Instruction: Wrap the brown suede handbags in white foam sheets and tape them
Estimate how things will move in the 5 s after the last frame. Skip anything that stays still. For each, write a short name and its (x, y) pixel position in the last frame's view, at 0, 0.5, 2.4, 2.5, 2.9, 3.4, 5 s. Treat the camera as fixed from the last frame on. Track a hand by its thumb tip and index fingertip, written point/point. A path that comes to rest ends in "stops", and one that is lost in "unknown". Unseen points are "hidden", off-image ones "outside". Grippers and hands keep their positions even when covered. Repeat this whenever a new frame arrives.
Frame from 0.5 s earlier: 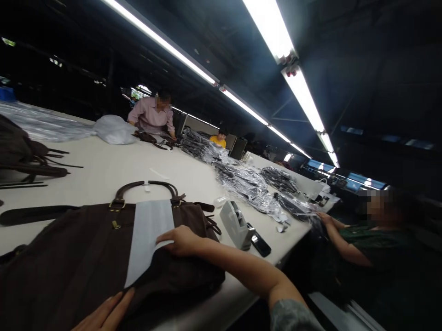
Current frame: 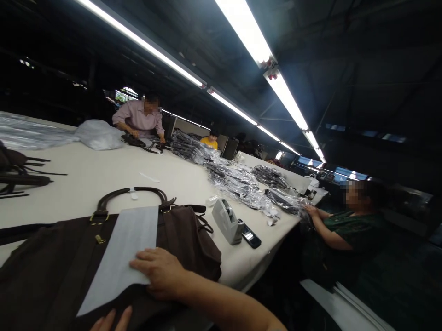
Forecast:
brown suede handbag: (107, 267) (94, 284) stops
white foam sheet: (124, 257) (134, 260) (142, 274) (118, 314) (137, 289) (138, 294) (143, 286)
right hand: (142, 285)/(128, 265) (151, 289)/(133, 276) outside (147, 299)/(141, 306) (140, 282)/(146, 291) (142, 270)/(146, 281) (163, 277)/(162, 281)

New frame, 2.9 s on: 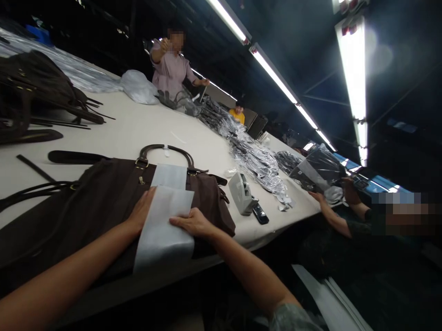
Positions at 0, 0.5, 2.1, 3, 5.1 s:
left hand: (172, 203)/(169, 195) (172, 196)/(165, 206) (181, 196)/(166, 203) (170, 193)/(158, 200) unknown
right hand: (168, 216)/(171, 224) (169, 209)/(170, 218) (185, 219)/(183, 221) (184, 229)/(185, 231) (163, 204)/(171, 191)

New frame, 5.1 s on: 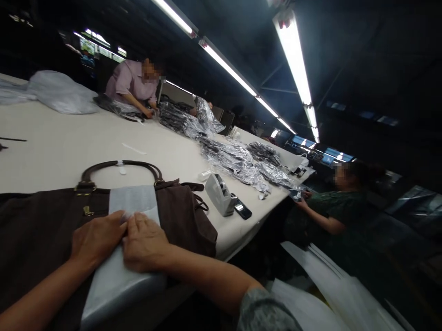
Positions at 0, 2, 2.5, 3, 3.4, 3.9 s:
white foam sheet: (124, 253) hidden hidden (136, 244) (142, 246) (140, 244)
piece of clear tape: hidden hidden (237, 202) (232, 206) (140, 213) (130, 216)
right hand: (121, 237)/(131, 216) (229, 188)/(231, 192) (236, 199)/(235, 206) (231, 205)/(228, 211) (140, 206)/(139, 213) (135, 213)/(133, 212)

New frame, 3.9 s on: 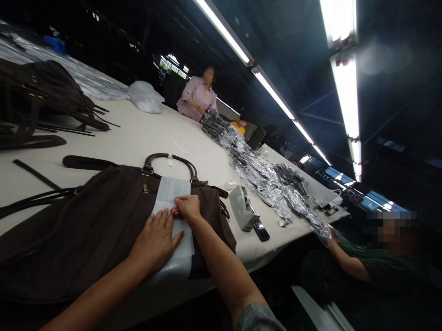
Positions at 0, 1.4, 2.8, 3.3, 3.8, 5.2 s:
piece of clear tape: hidden hidden hidden (258, 219) (256, 225) (179, 205)
right hand: (174, 202)/(172, 201) (171, 212)/(170, 203) (254, 204)/(253, 208) (259, 217)/(256, 222) (255, 221)/(250, 226) (176, 207)/(181, 207)

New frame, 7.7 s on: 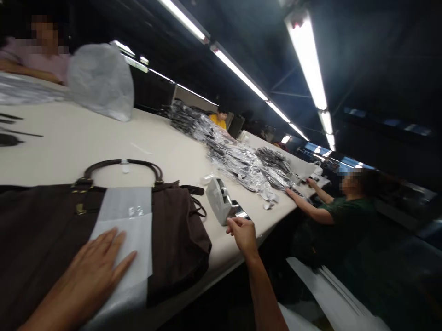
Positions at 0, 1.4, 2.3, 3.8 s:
brown suede handbag: (83, 239) (83, 239) (83, 239) (101, 243)
piece of clear tape: (227, 222) (106, 220) (110, 222) hidden
left hand: (123, 257)/(130, 249) (127, 251)/(130, 240) (127, 251)/(128, 242) (190, 224)/(177, 213)
right hand: (227, 217)/(225, 226) (100, 232)/(121, 230) (135, 199)/(143, 191) (207, 226)/(204, 219)

